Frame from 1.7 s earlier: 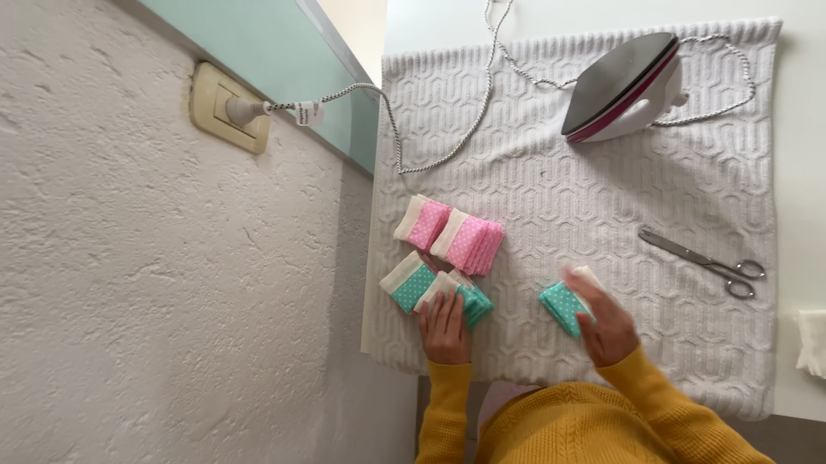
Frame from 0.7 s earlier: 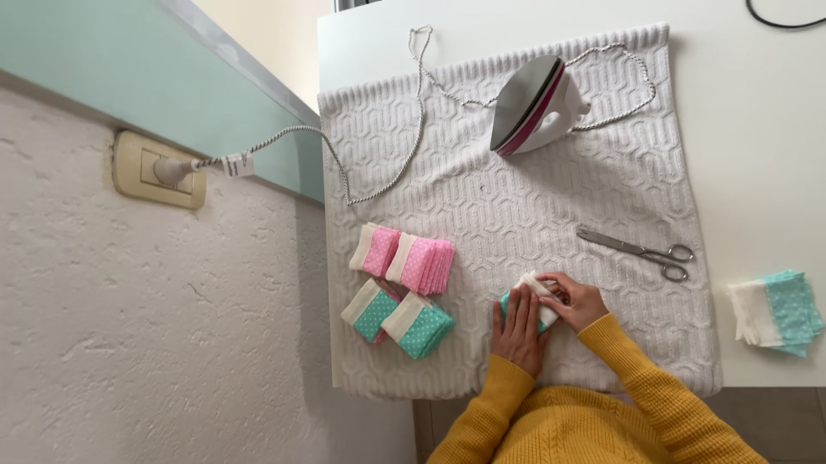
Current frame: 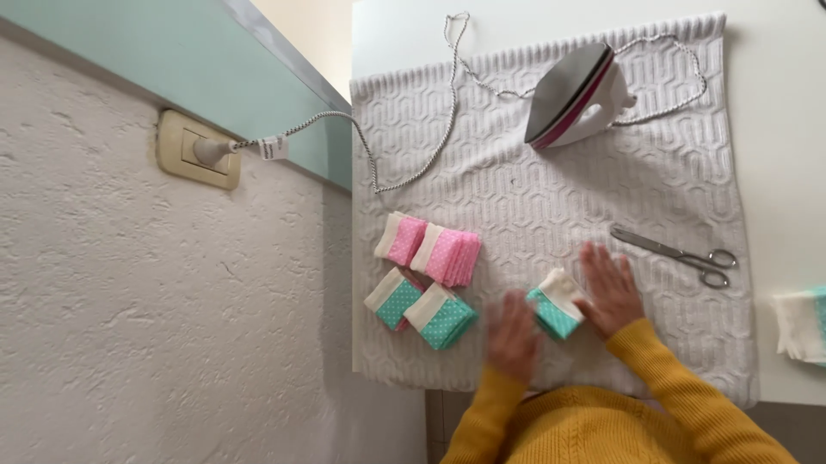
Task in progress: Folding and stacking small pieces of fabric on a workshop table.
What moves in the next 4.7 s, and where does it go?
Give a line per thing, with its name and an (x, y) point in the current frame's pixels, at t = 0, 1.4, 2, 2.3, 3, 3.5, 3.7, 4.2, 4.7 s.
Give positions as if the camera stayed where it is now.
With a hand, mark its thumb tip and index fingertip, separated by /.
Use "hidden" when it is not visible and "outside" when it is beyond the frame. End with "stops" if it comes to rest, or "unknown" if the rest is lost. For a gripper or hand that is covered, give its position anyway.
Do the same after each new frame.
small stack of teal and cream pouches: (556, 304) (556, 304) (563, 304) (566, 304) (427, 333) (410, 357) stops
thick stack of teal and cream pouches: (440, 317) (446, 334) (554, 313) (634, 315) (492, 319) (455, 322) stops
flat teal dotted pouch with cream band: (394, 298) (394, 298) (394, 298) (394, 298) (394, 298) (394, 298) (394, 298) (402, 295) (393, 353)
left hand: (543, 332)/(529, 301) (448, 354)/(392, 337) (529, 306)/(522, 274) (573, 312)/(540, 269) (445, 329)/(435, 321) (404, 350)/(391, 343) (399, 335)/(373, 325) (416, 310)/(407, 292) (397, 372)/(396, 353)
right hand: (570, 308)/(581, 256) (471, 339)/(464, 313) (575, 305)/(572, 290) (662, 307)/(655, 299) (506, 297)/(500, 294) (465, 300)/(467, 288) (483, 312)/(488, 288) (529, 319)/(531, 304) (535, 320)/(531, 308)

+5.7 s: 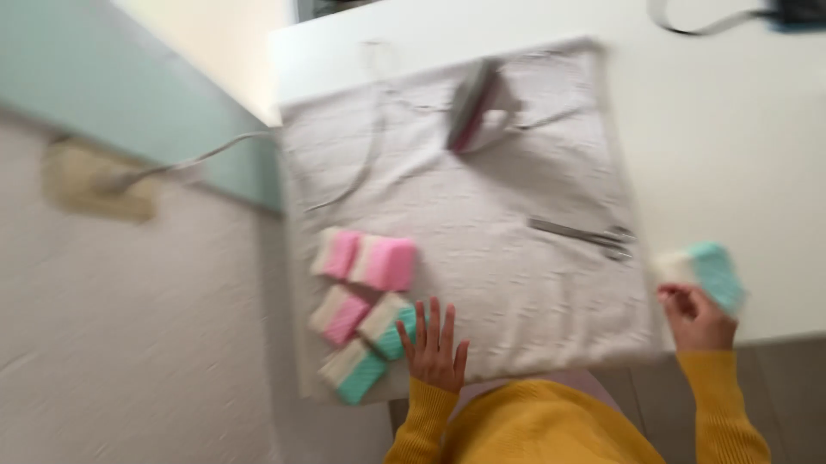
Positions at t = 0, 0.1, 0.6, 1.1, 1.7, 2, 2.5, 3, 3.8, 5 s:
loose teal and cream fabric pouch: (698, 276) (698, 276) (698, 276) (678, 265) (547, 275) (520, 288) (542, 298) (555, 285) (561, 314) (607, 313)
left hand: (471, 342)/(451, 307) (519, 353)/(509, 317) (655, 323)/(664, 302) (686, 300)/(683, 274) (561, 300)/(558, 289) (533, 303)/(538, 292) (564, 315)/(528, 292) (550, 296)/(545, 311) (550, 292)/(532, 300) (611, 340)/(604, 331)
right hand: (664, 300)/(663, 294) (728, 293)/(730, 291) (673, 291)/(681, 288) (678, 272)/(678, 263) (561, 296)/(576, 280) (547, 305)/(547, 291) (569, 309)/(574, 304) (574, 302)/(582, 300) (566, 341)/(572, 331) (604, 284)/(613, 269)

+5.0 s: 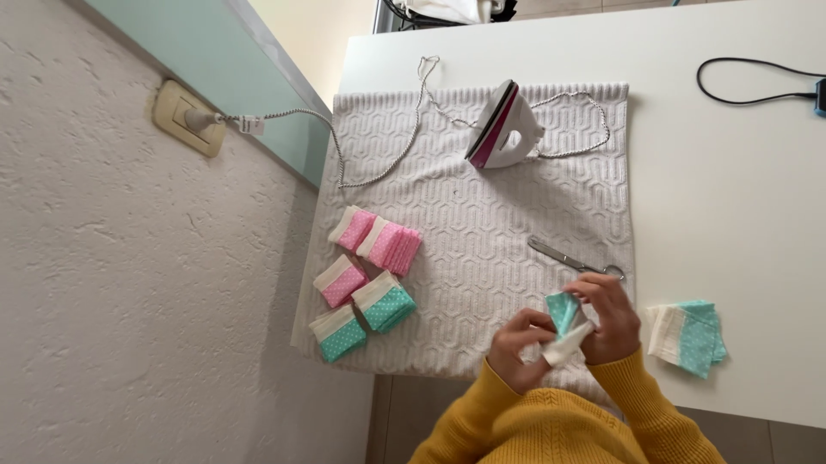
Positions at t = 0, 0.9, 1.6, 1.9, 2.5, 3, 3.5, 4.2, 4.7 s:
loose teal and cream fabric pouch: (564, 326) (560, 324) (551, 339) (552, 321) (556, 330) (563, 327) (536, 318) (536, 319) (551, 321)
left hand: (559, 349)/(555, 340) (524, 313)/(542, 323) (520, 308)/(541, 324) (501, 287)/(523, 292) (530, 315)/(534, 312) (538, 324)/(538, 319) (507, 311)/(506, 305) (502, 308)/(504, 300) (553, 339)/(536, 300)
right hand: (567, 299)/(576, 285) (586, 306)/(563, 323) (583, 319)/(569, 345) (568, 334)/(556, 339) (587, 317)/(584, 311) (588, 317)/(582, 308) (564, 328)/(565, 312) (580, 323)/(575, 308) (597, 319)/(604, 298)

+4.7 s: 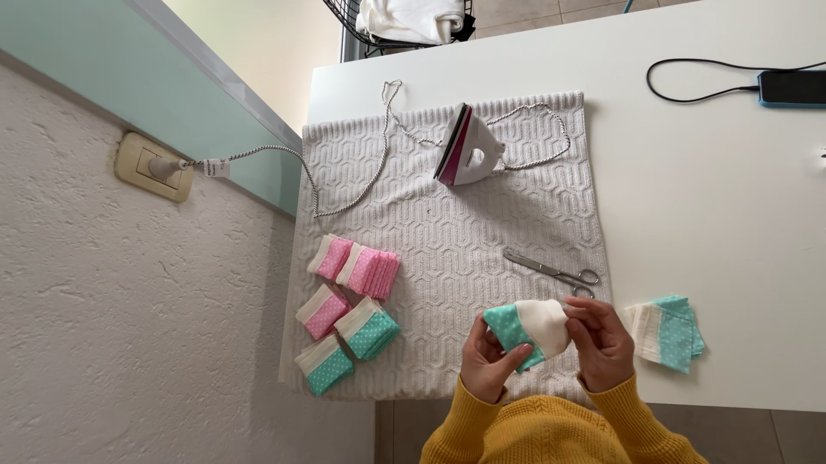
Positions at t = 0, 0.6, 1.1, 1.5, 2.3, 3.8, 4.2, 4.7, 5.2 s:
loose teal and cream fabric pouch: (527, 330) (530, 348) (530, 339) (531, 339) (531, 342) (528, 336) (498, 315) (522, 332) (536, 337)
left hand: (527, 349)/(509, 311) (513, 338)/(513, 333) (525, 344)/(512, 321) (523, 343)/(519, 332) (522, 344)/(515, 340) (508, 336)/(496, 319) (506, 330)/(484, 311) (515, 334)/(497, 323) (522, 353)/(525, 348)
right hand: (572, 323)/(576, 302) (549, 340)/(552, 307) (554, 334)/(558, 308) (547, 337)/(557, 299) (538, 343)/(545, 304) (540, 340)/(556, 297) (517, 382)/(516, 334) (523, 345)/(537, 332) (533, 329)/(545, 306)

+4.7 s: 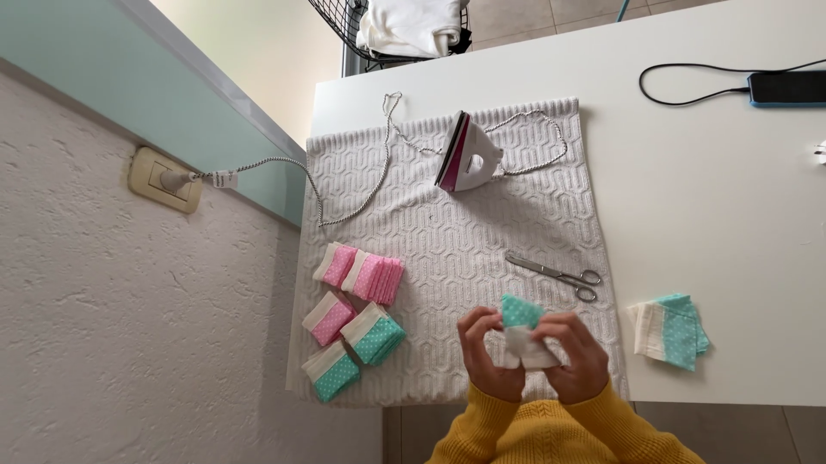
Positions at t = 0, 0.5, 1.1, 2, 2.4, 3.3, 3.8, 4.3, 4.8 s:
loose teal and cream fabric pouch: (525, 330) (540, 336) (518, 344) (543, 349) (531, 335) (536, 347) stops
left hand: (519, 333)/(501, 322) (526, 352)/(529, 347) (488, 321)/(508, 338) (502, 327)/(531, 331) (514, 349)/(535, 326) (518, 350)/(532, 342) (516, 346)/(531, 339) (517, 345)/(531, 335) (532, 356)/(536, 340)
right hand: (527, 344)/(540, 330) (537, 328)/(547, 304) (538, 340)/(513, 323) (560, 321)/(536, 318) (546, 317)/(525, 312) (563, 324)/(564, 320) stops

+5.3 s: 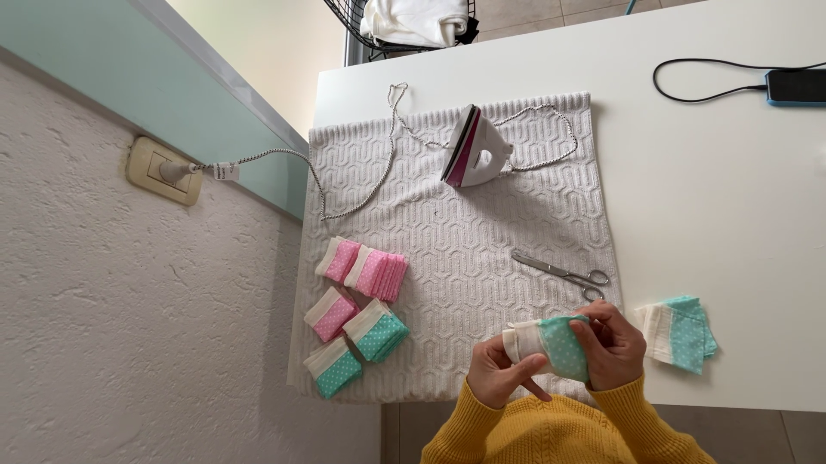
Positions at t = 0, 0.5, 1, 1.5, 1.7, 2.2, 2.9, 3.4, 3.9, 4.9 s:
loose teal and cream fabric pouch: (547, 347) (547, 347) (540, 348) (532, 323) (537, 323) (535, 324) (546, 337) (541, 342) (544, 332) (714, 364)
left hand: (538, 354)/(544, 339) (534, 351)/(544, 345) (529, 345)/(539, 340) (515, 336)/(533, 329) (507, 334)/(531, 333) (513, 336)/(521, 328) (542, 350)/(535, 332) (534, 350)/(517, 336) (530, 340)/(514, 324) (697, 369)/(699, 363)
right hand: (574, 323)/(576, 320) (576, 323)/(578, 318) (567, 327)/(568, 322) (534, 352)/(564, 335) (531, 347)/(560, 327) (548, 336)/(560, 327) (554, 345)/(562, 334) (549, 343)/(554, 331) (550, 341)/(559, 332) (758, 354)/(760, 354)

